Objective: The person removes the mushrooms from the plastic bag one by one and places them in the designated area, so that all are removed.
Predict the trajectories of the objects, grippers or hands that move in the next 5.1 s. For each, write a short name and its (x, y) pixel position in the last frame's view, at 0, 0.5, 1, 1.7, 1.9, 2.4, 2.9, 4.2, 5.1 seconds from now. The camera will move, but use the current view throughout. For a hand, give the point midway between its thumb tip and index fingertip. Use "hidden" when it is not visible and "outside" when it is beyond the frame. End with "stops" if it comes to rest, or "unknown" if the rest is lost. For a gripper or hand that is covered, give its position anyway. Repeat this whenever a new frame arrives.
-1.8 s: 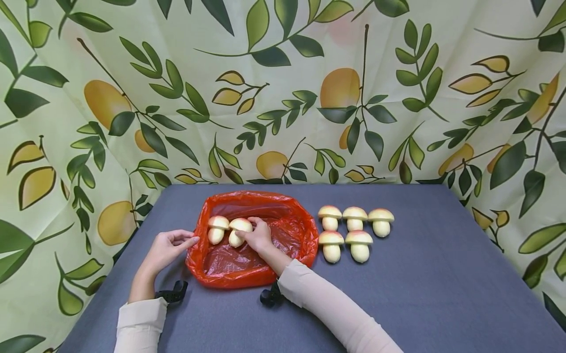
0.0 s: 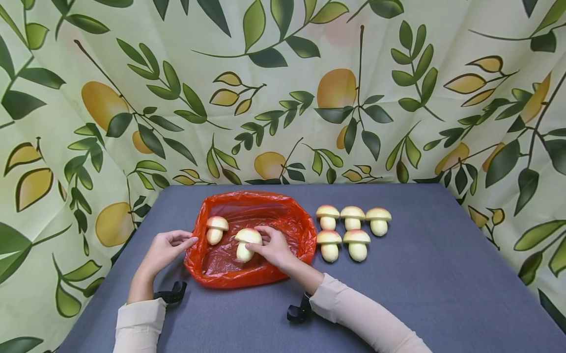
cream toy mushroom with reddish cap: (247, 244) (256, 247) (266, 246) (283, 249) (286, 251) (298, 251) (311, 253) (350, 238) (375, 236)
right hand: (252, 239) (260, 241) (271, 240) (289, 243) (292, 245) (305, 246) (316, 247) (358, 232) (381, 231)

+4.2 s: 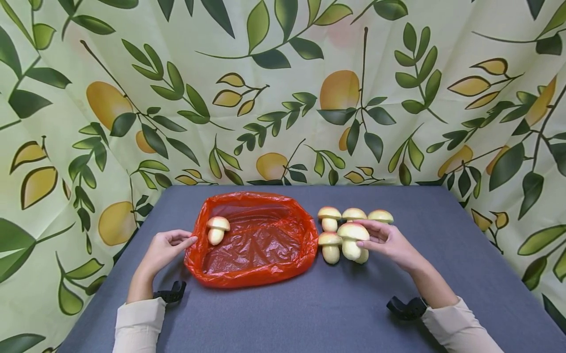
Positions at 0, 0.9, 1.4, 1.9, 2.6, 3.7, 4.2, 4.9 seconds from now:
cream toy mushroom with reddish cap: (352, 239) (377, 238) (384, 238) (386, 242) (387, 250) stops
right hand: (360, 234) (383, 233) (391, 233) (394, 237) (394, 245) (396, 244) (402, 234) (379, 228)

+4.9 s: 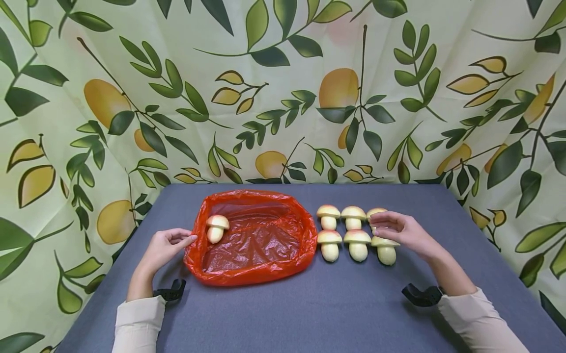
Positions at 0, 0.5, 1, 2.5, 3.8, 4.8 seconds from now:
right hand: (378, 226) (350, 231) (327, 236) (262, 248) (225, 239) (222, 224)

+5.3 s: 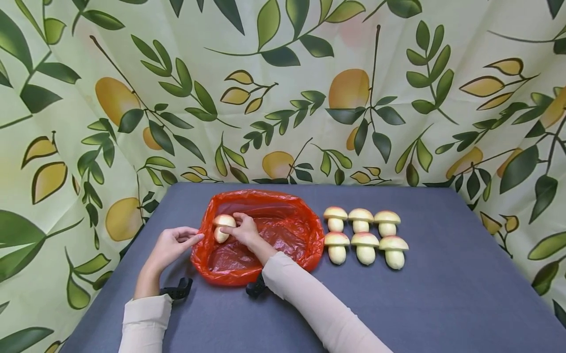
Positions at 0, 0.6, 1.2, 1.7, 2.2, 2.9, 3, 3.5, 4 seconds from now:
cream toy mushroom with reddish cap: (223, 227) (223, 233) (224, 236) (228, 234) (227, 235) (233, 237) (234, 238) (238, 237) (240, 238)
left hand: (202, 238) (204, 239) (203, 238) (202, 236) (197, 229) stops
right hand: (227, 223) (226, 228) (227, 233) (231, 231) (230, 233) (237, 235) (238, 235) (241, 234) (243, 234)

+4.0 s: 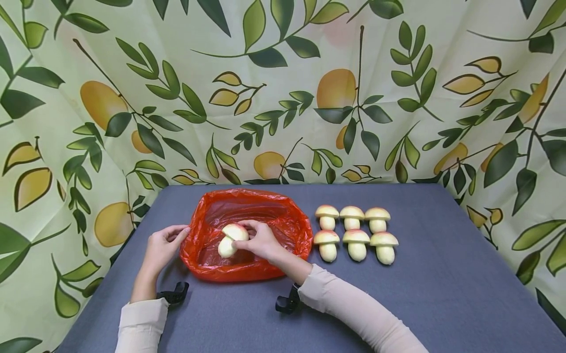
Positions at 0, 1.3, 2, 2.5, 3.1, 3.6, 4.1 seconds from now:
cream toy mushroom with reddish cap: (232, 239) (248, 248) (260, 253) (271, 255) (290, 264) (310, 270) (318, 274)
right hand: (235, 235) (252, 244) (264, 249) (274, 251) (295, 259) (313, 264) (321, 268)

